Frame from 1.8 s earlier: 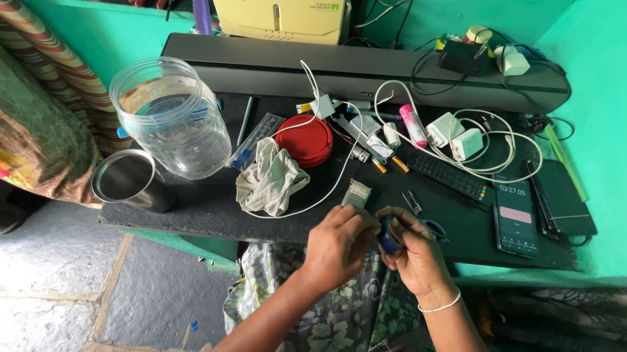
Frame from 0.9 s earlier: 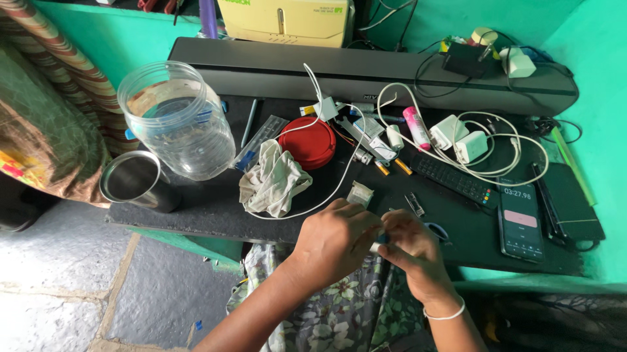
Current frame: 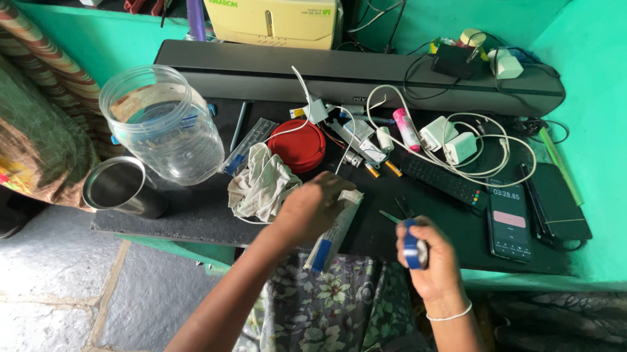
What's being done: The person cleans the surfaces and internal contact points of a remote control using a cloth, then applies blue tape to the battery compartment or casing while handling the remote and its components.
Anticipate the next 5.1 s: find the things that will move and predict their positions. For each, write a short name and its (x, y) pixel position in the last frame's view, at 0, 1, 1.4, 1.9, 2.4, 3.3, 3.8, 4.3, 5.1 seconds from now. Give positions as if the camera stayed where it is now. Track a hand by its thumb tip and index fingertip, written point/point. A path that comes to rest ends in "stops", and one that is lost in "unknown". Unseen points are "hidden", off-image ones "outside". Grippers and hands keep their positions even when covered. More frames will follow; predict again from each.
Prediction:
blue tape roll: (414, 244) (359, 276) (393, 253) (404, 251) hidden hidden hidden hidden (360, 275)
plastic-wrapped remote control: (333, 233) (340, 220) (344, 221) (354, 260) (367, 282) (378, 301) (376, 300) (372, 293) (339, 284)
left hand: (343, 205)/(354, 188) (348, 240)/(348, 202) (350, 227)/(353, 206) (355, 240)/(371, 234) (374, 284)/(373, 275) (385, 297)/(373, 276) (383, 294)/(381, 262) (372, 290)/(365, 257) (350, 288)/(338, 263)
right hand: (415, 228)/(411, 228) (351, 261)/(350, 264) (392, 235)/(390, 234) (401, 227)/(397, 222) (378, 260)/(381, 260) (401, 285)/(386, 280) (399, 285)/(382, 284) (385, 272)/(369, 275) (356, 257)/(349, 249)

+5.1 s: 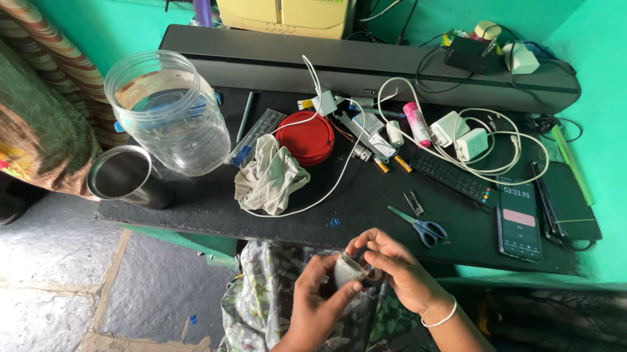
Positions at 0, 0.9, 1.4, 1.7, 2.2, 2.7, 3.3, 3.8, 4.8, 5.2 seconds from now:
blue tape roll: (370, 274) (362, 263) (370, 267) (364, 273) (364, 282) (365, 276) (361, 279) (361, 278) (366, 271) (364, 265)
plastic-wrapped remote control: (348, 282) (328, 289) (327, 289) (330, 290) (326, 294) (329, 292) (328, 285) (325, 292) stops
left hand: (360, 286)/(347, 260) (342, 268)/(334, 256) (344, 262)/(334, 253) (339, 266)/(338, 246) (342, 265)/(343, 239) (342, 275)/(336, 242) (345, 282)/(334, 249) (332, 254)/(350, 261) (340, 263)/(344, 264) (316, 252)/(347, 256)
right hand: (368, 255)/(359, 247) (370, 277)/(371, 265) (379, 279)/(377, 270) (373, 286)/(369, 273) (377, 293)/(369, 278) (372, 287)/(366, 273) (374, 294)/(365, 279) (370, 290)/(362, 277) (371, 286)/(374, 273) (370, 280)/(371, 265)

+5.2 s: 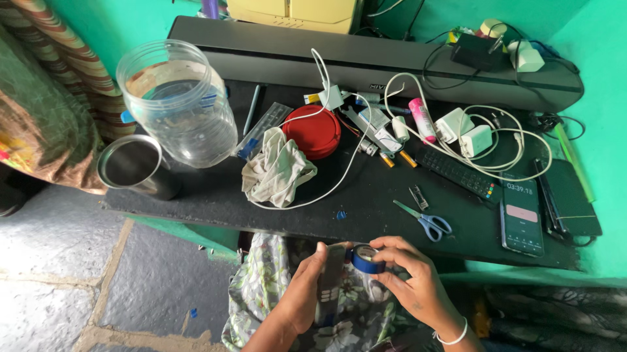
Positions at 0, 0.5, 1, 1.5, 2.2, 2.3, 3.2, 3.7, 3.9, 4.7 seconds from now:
blue tape roll: (367, 259) (365, 223) (357, 195) (351, 189) (350, 186) (348, 187) (356, 198) (362, 197) (365, 197) (376, 195)
plastic-wrapped remote control: (330, 286) (330, 261) (334, 243) (331, 240) (331, 242) (330, 243) (335, 248) (335, 238) (340, 220) (373, 174)
blue-handled scissors: (425, 221) (425, 221) (425, 221) (422, 223) (408, 226) (398, 231) (354, 249) (354, 251) (359, 257) (410, 199)
left hand: (320, 246)/(350, 250) (331, 221)/(347, 226) (327, 190)/(337, 203) (325, 192)/(335, 200) (318, 192)/(332, 205) (317, 191)/(331, 204) (325, 196)/(340, 215) (336, 202)/(347, 211) (351, 210)/(352, 215) (402, 193)/(375, 182)
right hand: (374, 274)/(375, 260) (374, 245)/(373, 227) (433, 232)/(434, 215) (429, 232)/(434, 215) (410, 238)/(410, 223) (403, 242)/(398, 227) (372, 254)/(353, 248) (373, 260)/(353, 253) (378, 264)/(358, 253) (416, 215)/(411, 184)

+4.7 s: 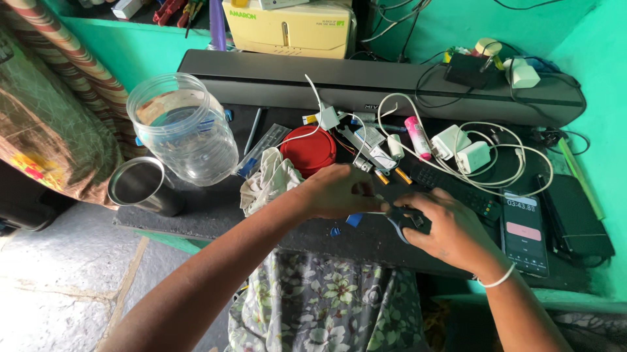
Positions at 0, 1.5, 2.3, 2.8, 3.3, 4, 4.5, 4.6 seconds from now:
plastic-wrapped remote control: (361, 193) (341, 258) (345, 268) (342, 260) (345, 241) (355, 252) (358, 244) (355, 238)
left hand: (387, 211)/(365, 200) (327, 199)/(352, 214) (339, 222)/(346, 232) (338, 213)/(343, 218) (333, 206)/(331, 192) (347, 211)/(352, 195) (356, 225)/(331, 180) (312, 197)/(327, 180)
right hand: (404, 232)/(399, 202) (369, 235)/(364, 218) (350, 264)/(365, 232) (344, 261)/(365, 223) (337, 271)/(350, 238) (359, 261)/(342, 260) (357, 258)/(351, 265) (355, 257)/(356, 250)

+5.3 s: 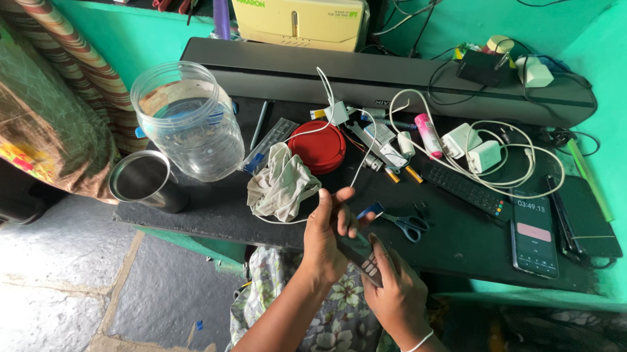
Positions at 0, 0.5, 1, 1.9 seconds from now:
plastic-wrapped remote control: (359, 252) (364, 234) (275, 225) (293, 214)
crumpled white cloth: (280, 185) (280, 185) (280, 185) (372, 144)
left hand: (319, 187)/(355, 191) (333, 213)/(353, 196) (222, 190)/(257, 179) (246, 181)/(275, 170)
right hand: (364, 270)/(374, 234) (368, 252)/(379, 223) (341, 243)/(346, 218) (381, 161)/(381, 139)

